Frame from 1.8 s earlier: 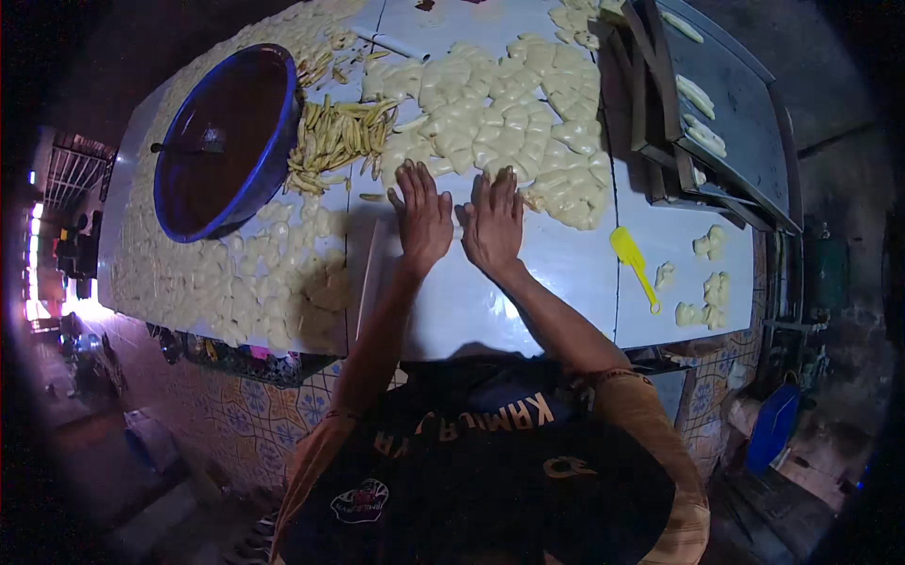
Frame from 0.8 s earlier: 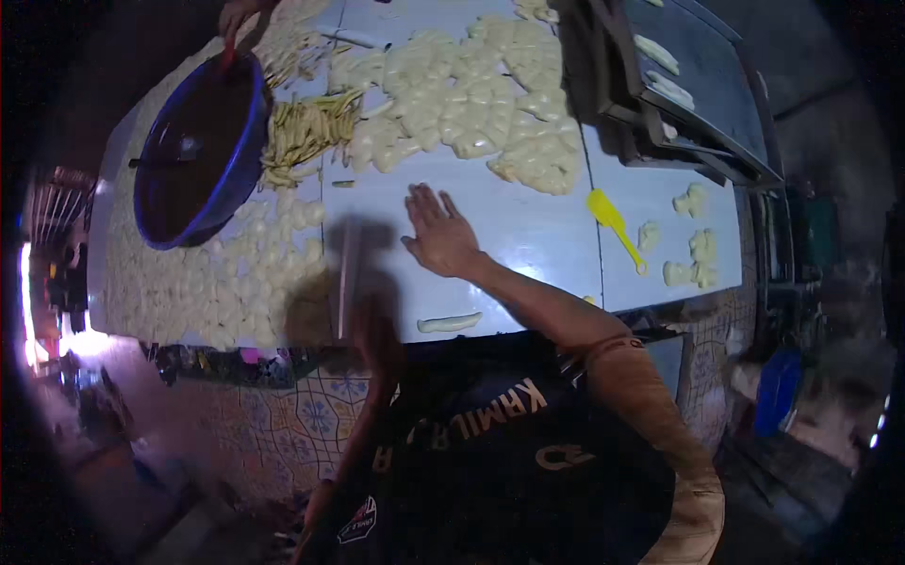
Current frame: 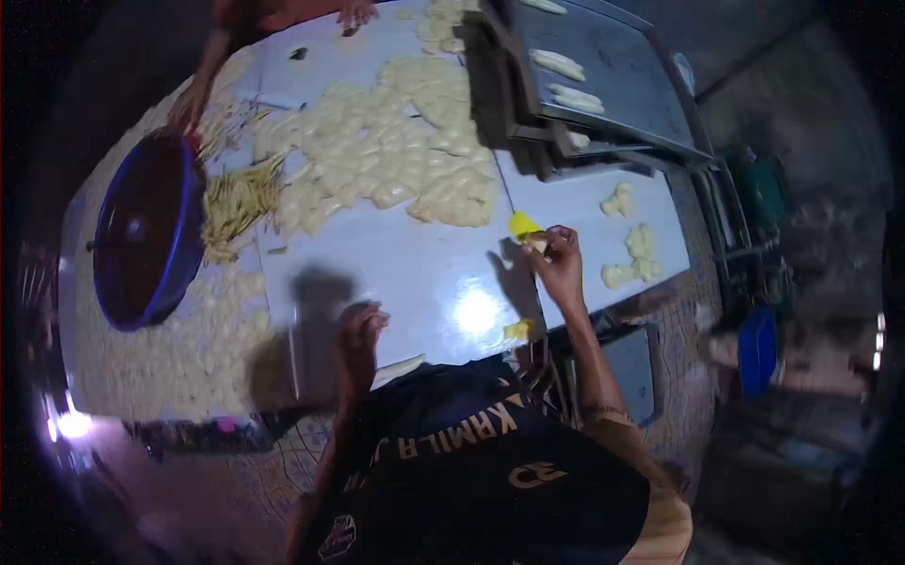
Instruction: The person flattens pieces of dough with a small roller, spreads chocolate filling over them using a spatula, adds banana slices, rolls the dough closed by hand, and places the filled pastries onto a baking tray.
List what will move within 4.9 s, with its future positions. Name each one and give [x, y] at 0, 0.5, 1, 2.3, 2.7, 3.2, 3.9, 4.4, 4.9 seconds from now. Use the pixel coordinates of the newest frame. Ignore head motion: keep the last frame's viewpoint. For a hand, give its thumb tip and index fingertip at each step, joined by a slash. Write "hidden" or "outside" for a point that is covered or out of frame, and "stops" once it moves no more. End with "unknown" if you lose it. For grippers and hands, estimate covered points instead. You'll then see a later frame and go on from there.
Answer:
white rolling pin: [283, 364] [283, 364] [283, 364] [346, 262] [308, 290] [295, 383] [311, 379] [300, 372] [306, 374]
yellow spatula: [529, 233] [529, 233] [529, 233] [529, 233] [546, 242] [217, 206] [170, 250] [376, 300] [442, 304]
pale dough piece: [536, 243] [371, 303] [366, 302] [373, 296] stops
left hand: [376, 317]/[381, 306] [378, 316]/[354, 285] [331, 344]/[294, 337] [320, 192]/[287, 168] [321, 269]/[306, 241] [326, 358]/[308, 334] [340, 359]/[321, 337] [314, 360]/[292, 334] [318, 362]/[295, 331]
right hand: [532, 243]/[532, 232] [398, 304]/[383, 280] [404, 308]/[386, 281] [403, 211]/[406, 196] [540, 243]/[554, 230] [229, 191]/[237, 188] [179, 252]/[181, 249] [404, 302]/[368, 298] [453, 312]/[445, 296]

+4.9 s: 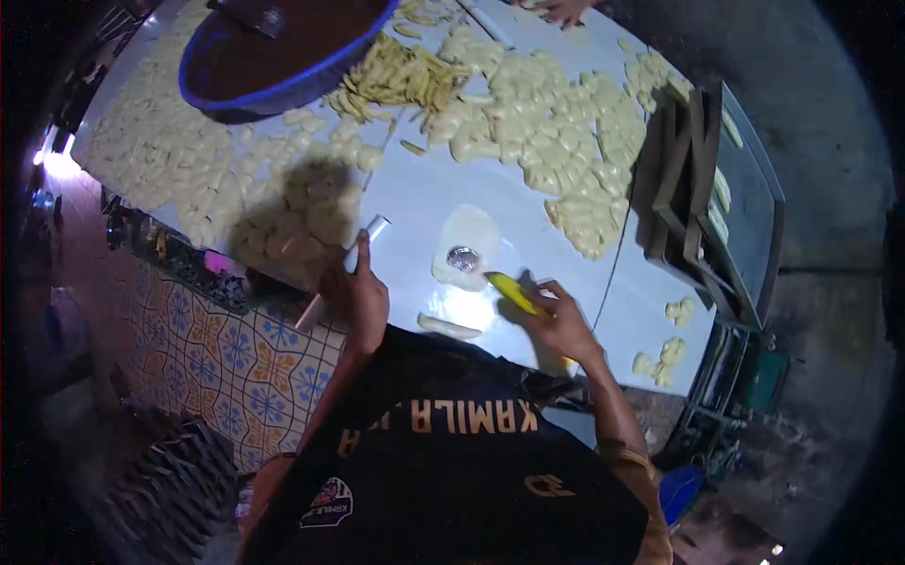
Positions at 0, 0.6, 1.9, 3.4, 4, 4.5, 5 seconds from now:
white rolling pin: [342, 274] [348, 272] [353, 254] stops
yellow spatula: [520, 298] [608, 302] stops
pale dough piece: [448, 328] [448, 328] [448, 328] [448, 328] [448, 328] [450, 293] [562, 277]
pale dough piece: [465, 249] [465, 249] [468, 237] [479, 208] [455, 318] [456, 284] [575, 274]
left hand: [361, 271]/[363, 229] [370, 269]/[368, 224] [447, 243]/[452, 240] [461, 215]/[476, 181] [425, 332]/[442, 298] [413, 271]/[405, 221] [408, 272]/[408, 234]
right hand: [523, 311]/[523, 293] [411, 150]/[408, 137] [486, 254]/[483, 242] [493, 221]/[501, 200] [472, 336]/[468, 303] [456, 311]/[470, 259] [590, 254]/[565, 243]

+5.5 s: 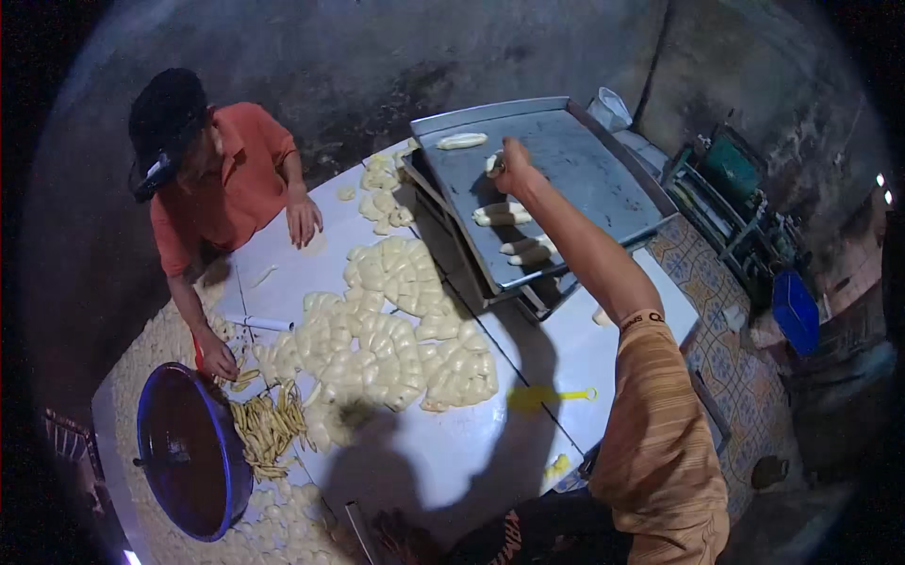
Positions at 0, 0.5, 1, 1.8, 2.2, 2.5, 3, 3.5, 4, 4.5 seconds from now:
white rolling pin: [361, 535] [361, 535] [361, 535] [361, 535] [361, 535] [361, 535] [361, 535] [361, 535] [410, 495] [408, 483]
pale dough piece: [493, 168] [458, 175] stops
pale dough piece: [493, 160] [457, 168] stops
pale dough piece: [624, 381] [624, 381] [624, 381] [624, 381] [632, 370] [565, 415] [423, 496] [416, 491] stops
left hand: [404, 513]/[377, 498] [409, 519]/[385, 503] [404, 520]/[387, 506] [397, 527]/[378, 518] [389, 515]/[380, 503] [398, 516]/[395, 504] [412, 494]/[384, 489] [421, 514]/[373, 506] [407, 509]/[400, 495] [382, 468]/[349, 456]
right hand: [498, 135]/[492, 142] [571, 381]/[557, 354] [536, 495]/[534, 473] [400, 528]/[384, 513] [622, 378]/[617, 361] [556, 426]/[562, 399] [445, 479]/[437, 464] [451, 489]/[430, 471] [436, 475]/[421, 462] [416, 457]/[404, 445]

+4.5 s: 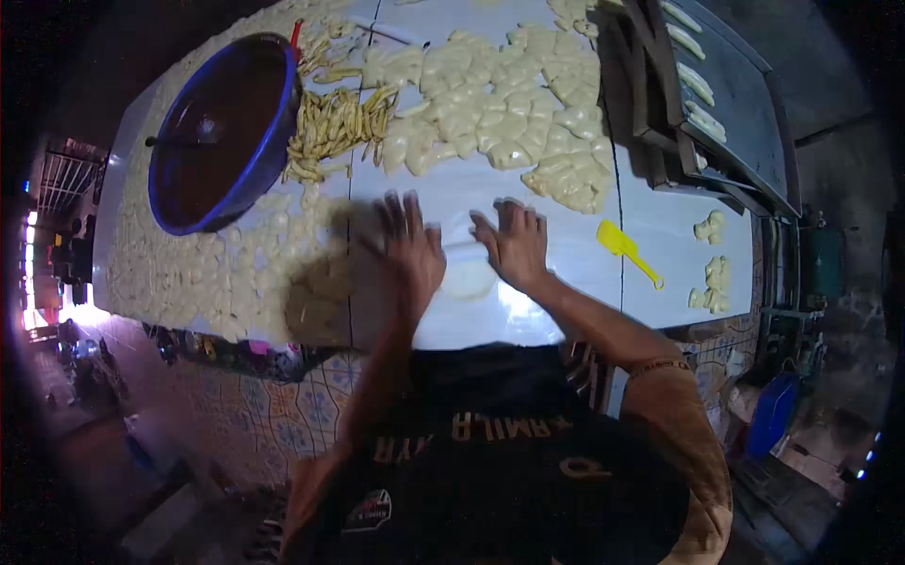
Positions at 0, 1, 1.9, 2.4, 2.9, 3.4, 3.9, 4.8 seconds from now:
white rolling pin: [455, 251] [375, 324] [373, 315] [358, 306] [376, 307] [359, 312] stops
yellow spatula: [626, 247] [555, 220] [264, 160] [468, 255] [518, 283] [630, 250] stops
banana slice: hidden hidden hidden hidden hidden hidden [348, 168] [402, 208]
left hand: [435, 224]/[411, 192] [410, 299]/[407, 276] [419, 309]/[407, 282] [393, 292]/[388, 276] [402, 297]/[393, 272] [399, 298]/[388, 272] [408, 303]/[399, 282] [395, 290]/[381, 266]
right hand: [481, 229]/[477, 211] [552, 207]/[553, 208] [263, 164]/[265, 165] [491, 261]/[446, 257] [531, 299]/[515, 274] [478, 200]/[472, 185] [347, 177]/[347, 170] [406, 211]/[402, 203]

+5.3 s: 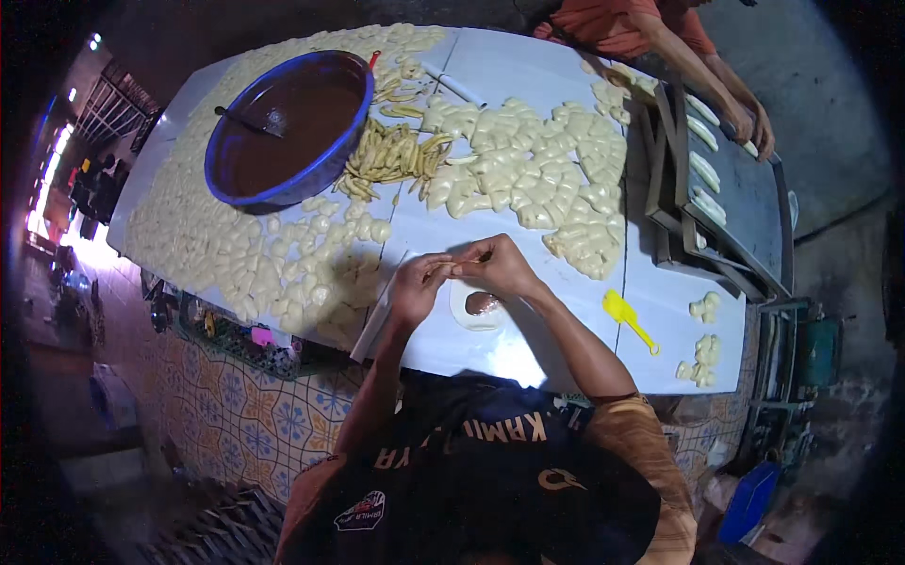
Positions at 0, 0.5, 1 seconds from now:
banana slice: [455, 263] [472, 273] hidden
left hand: [450, 264]/[448, 253] [417, 239]/[416, 221] [466, 289]/[466, 284]
right hand: [456, 270]/[455, 259] [486, 276]/[469, 264] [479, 294]/[476, 287]

